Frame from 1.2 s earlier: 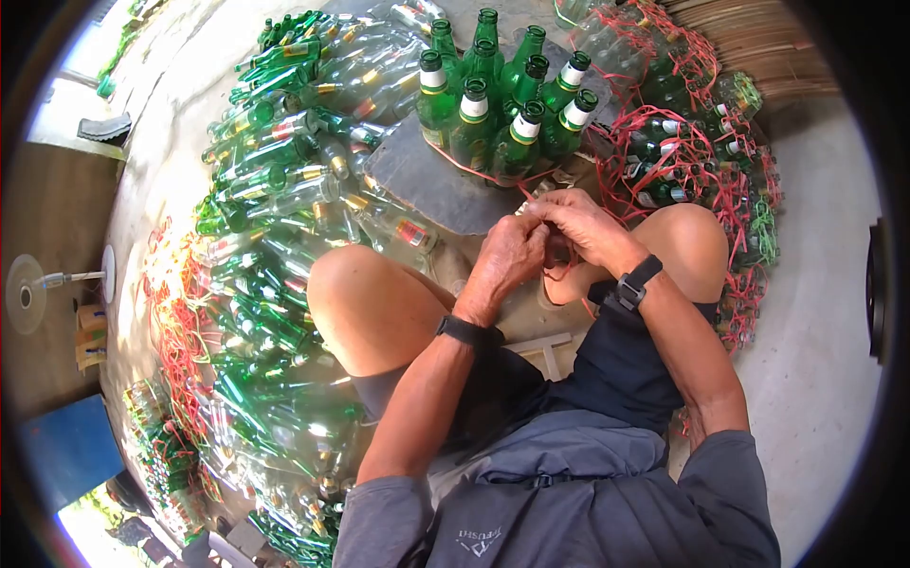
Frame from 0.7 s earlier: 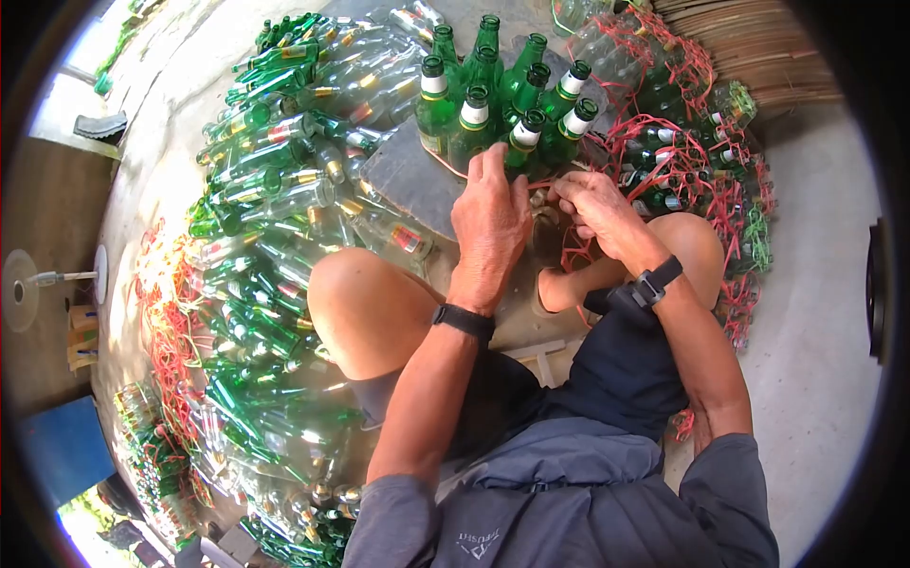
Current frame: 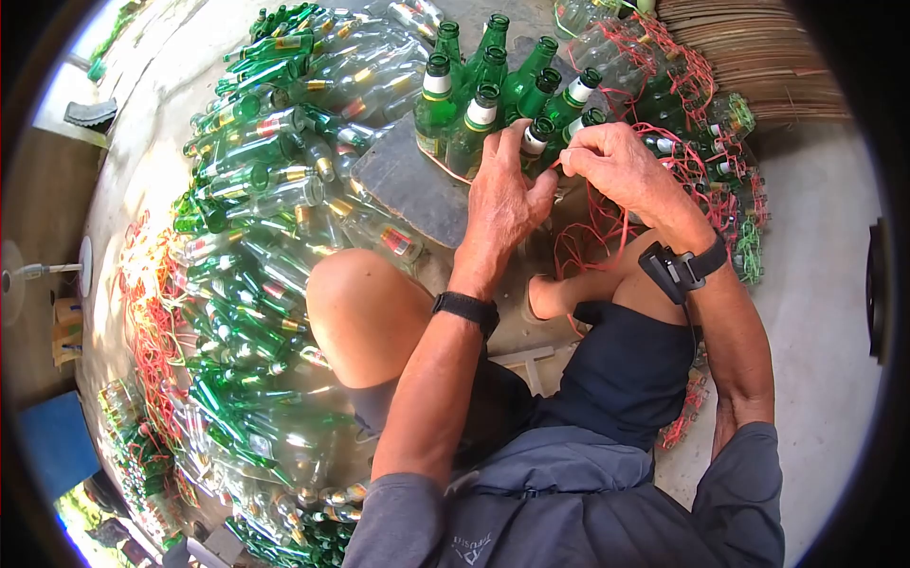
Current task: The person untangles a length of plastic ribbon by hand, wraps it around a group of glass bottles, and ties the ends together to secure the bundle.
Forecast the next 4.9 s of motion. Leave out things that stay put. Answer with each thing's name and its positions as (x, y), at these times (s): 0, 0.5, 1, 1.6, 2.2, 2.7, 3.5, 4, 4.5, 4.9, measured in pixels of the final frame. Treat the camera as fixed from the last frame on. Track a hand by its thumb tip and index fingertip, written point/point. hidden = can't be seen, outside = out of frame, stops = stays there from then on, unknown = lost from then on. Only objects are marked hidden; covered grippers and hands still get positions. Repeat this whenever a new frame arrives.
red plastic ribbon: (556, 165) (538, 143) (533, 125) (549, 118) (549, 150) (539, 162) (575, 155) (619, 91) outside (442, 15)
left hand: (556, 172)/(523, 126) (547, 159)/(525, 125) (542, 157)/(528, 126) (542, 157)/(524, 125) (539, 156)/(525, 125) (532, 158)/(520, 123) (530, 156)/(538, 159) (496, 137)/(524, 146) (488, 135)/(520, 146) (481, 132)/(512, 144)
right hand: (567, 155)/(572, 172) (547, 121)/(571, 127) (543, 97)/(566, 104) (560, 110)/(579, 120) (560, 152)/(567, 155) (557, 181)/(559, 176) (635, 166)/(649, 171) (709, 78)/(724, 94) outside (469, 2)/(480, 8)

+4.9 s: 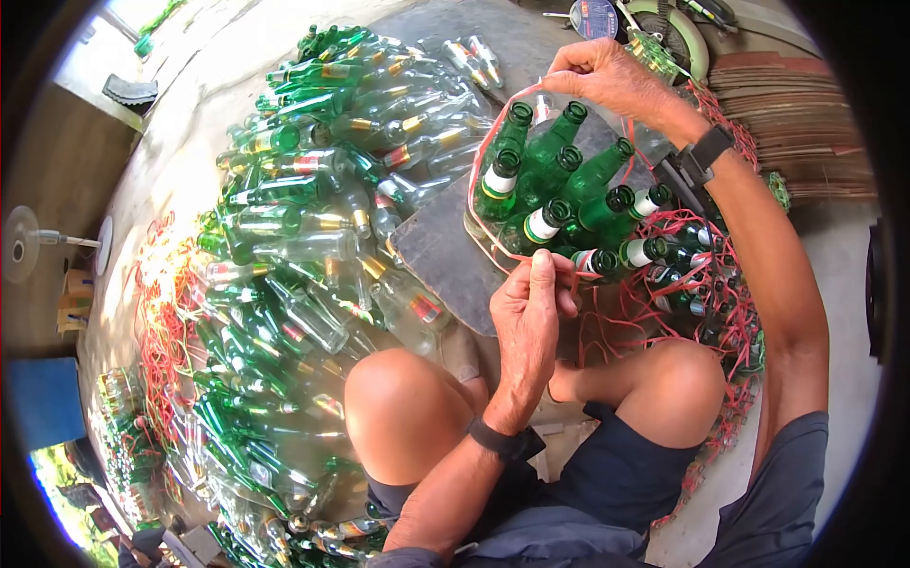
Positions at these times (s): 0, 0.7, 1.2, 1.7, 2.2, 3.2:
red plastic ribbon: (518, 97) (549, 116) (600, 132) (607, 139) (606, 136) (611, 141)
left hand: (543, 255)/(571, 267) (544, 242)/(568, 260) (545, 241)/(564, 257) (589, 284)/(580, 251) (600, 276)/(585, 247) (594, 279)/(582, 252)
right hand: (547, 82)/(557, 88) (602, 128)/(608, 138) (647, 174)/(642, 181) (656, 261)/(658, 204) (644, 262)/(659, 224) (644, 262)/(664, 256)

